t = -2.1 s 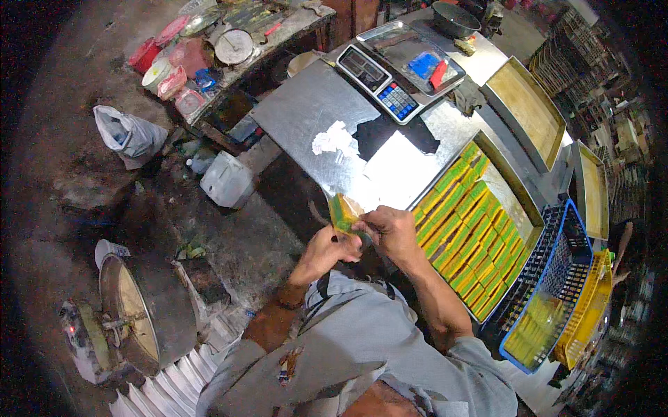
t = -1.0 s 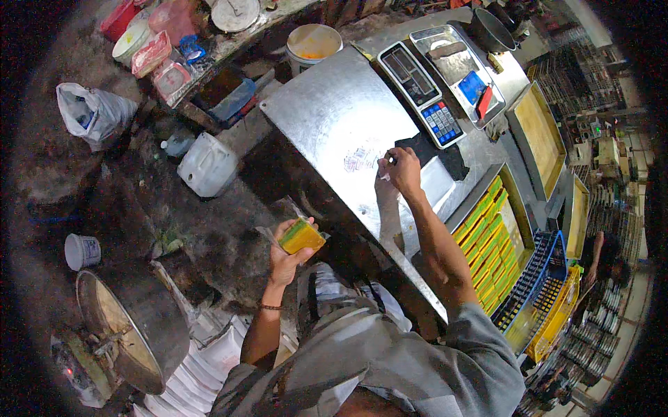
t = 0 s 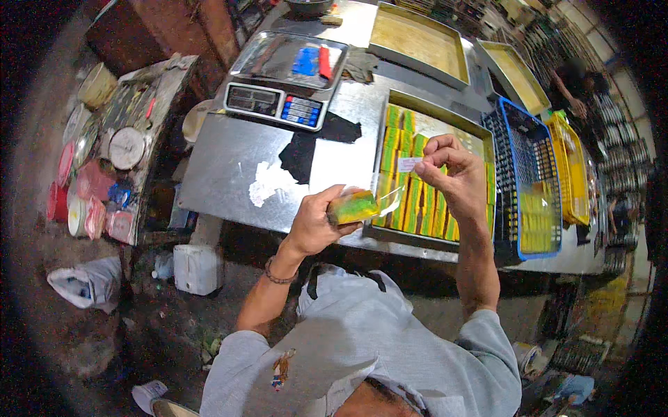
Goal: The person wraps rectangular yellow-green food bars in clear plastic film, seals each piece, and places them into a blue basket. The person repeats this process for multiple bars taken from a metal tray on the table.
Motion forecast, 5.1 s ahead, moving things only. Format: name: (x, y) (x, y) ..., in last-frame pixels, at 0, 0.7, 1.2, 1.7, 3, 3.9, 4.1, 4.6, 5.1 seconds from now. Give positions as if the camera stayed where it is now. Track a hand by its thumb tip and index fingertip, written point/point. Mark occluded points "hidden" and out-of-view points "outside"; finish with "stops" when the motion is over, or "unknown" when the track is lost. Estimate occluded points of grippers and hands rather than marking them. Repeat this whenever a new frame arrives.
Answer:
wrapped yellow-green bar: (354, 207) (435, 209) (557, 171) (546, 185) hidden hidden hidden hidden hidden
small white label: (409, 165) (431, 216) hidden hidden hidden hidden hidden hidden hidden
empty metal baking tray: (515, 76) (515, 76) (515, 76) (515, 76) (482, 34) (423, 57) stops
empty metal baking tray: hidden hidden (511, 93) (511, 93) (511, 93) (511, 93) (516, 83) (521, 51) (442, 23)
left hand: (363, 228)/(360, 193) (414, 226)/(426, 200) (468, 205)/(458, 170) (438, 213)/(423, 186) (409, 208)/(394, 195) (371, 240)/(358, 228) (361, 239)/(351, 225) (373, 242)/(356, 233) (372, 280)/(348, 276)
right hand: (410, 174)/(413, 169) (424, 227)/(428, 215) (540, 176)/(538, 173) (540, 179)/(545, 180) (498, 73)/(498, 74) (496, 88)/(496, 94) (498, 103)/(501, 106) (510, 75)/(507, 75) (463, 52)/(460, 53)

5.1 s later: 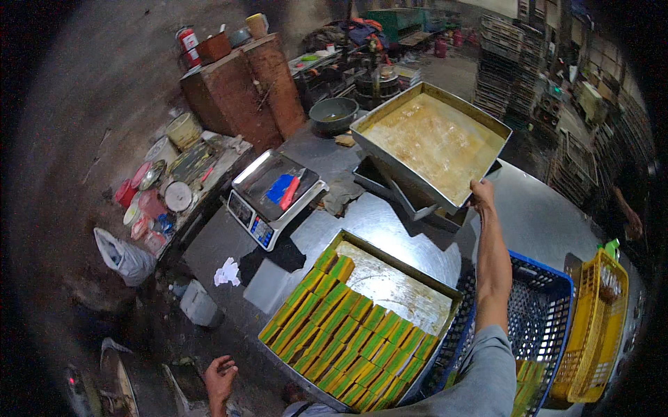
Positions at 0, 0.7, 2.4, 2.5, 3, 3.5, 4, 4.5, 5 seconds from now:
empty metal baking tray: (432, 144) (407, 157) stops
clear plastic film sheet: hidden (264, 284) (248, 290) (242, 301) (250, 355) (253, 354) (246, 369) (262, 366) (282, 382)
left hand: (236, 369)/(226, 356) (246, 317)/(247, 318) (239, 275)/(237, 275) (237, 291)/(236, 290) (229, 335)/(235, 326) (238, 340)/(244, 303) (258, 363)/(257, 359) (265, 358)/(268, 354) (280, 379)/(282, 369)
right hand: (471, 179)/(469, 180) (426, 248)/(429, 256) outside outside (273, 370)/(280, 359) (259, 366)/(265, 363) (254, 373)/(258, 371) (274, 370)/(275, 371) (285, 388)/(285, 375)

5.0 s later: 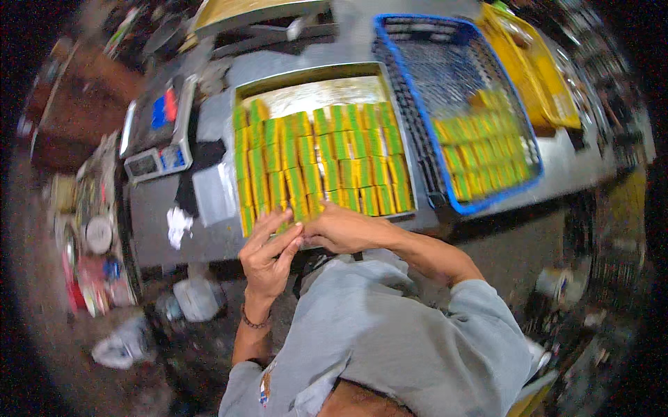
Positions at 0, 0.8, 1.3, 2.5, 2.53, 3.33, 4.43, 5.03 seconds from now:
clear plastic film sheet: (299, 231) (215, 232) (192, 262) (195, 187) (192, 184) (202, 146) (215, 81) (215, 134)
yellow-green layered bar: (258, 112) (258, 112) (286, 103) (284, 187) (279, 192) (282, 171) (296, 148) (265, 144)
left hand: (294, 235)/(286, 220) (198, 242)/(200, 240) (173, 268)/(176, 264) (159, 190)/(168, 184) (157, 187)/(167, 181) (247, 180)/(200, 149) (247, 181)/(227, 181) (237, 197)/(214, 92)
right hand: (310, 247)/(296, 237) (247, 135)/(255, 124) (284, 98)/(290, 101) (300, 218)/(270, 151) (296, 235)/(263, 166) (270, 209)/(290, 112) (281, 180)/(324, 108) (264, 193)/(295, 73)

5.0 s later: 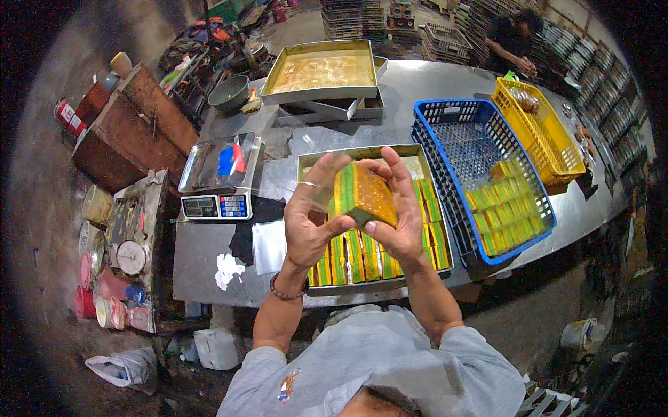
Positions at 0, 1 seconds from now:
clear plastic film sheet: (332, 182) (285, 238)
yellow-green layered bar: (363, 196) (324, 237)
left hand: (355, 224)/(325, 153) (315, 254)/(279, 211)
right hand: (367, 227)/(385, 149) (359, 216)/(326, 183)

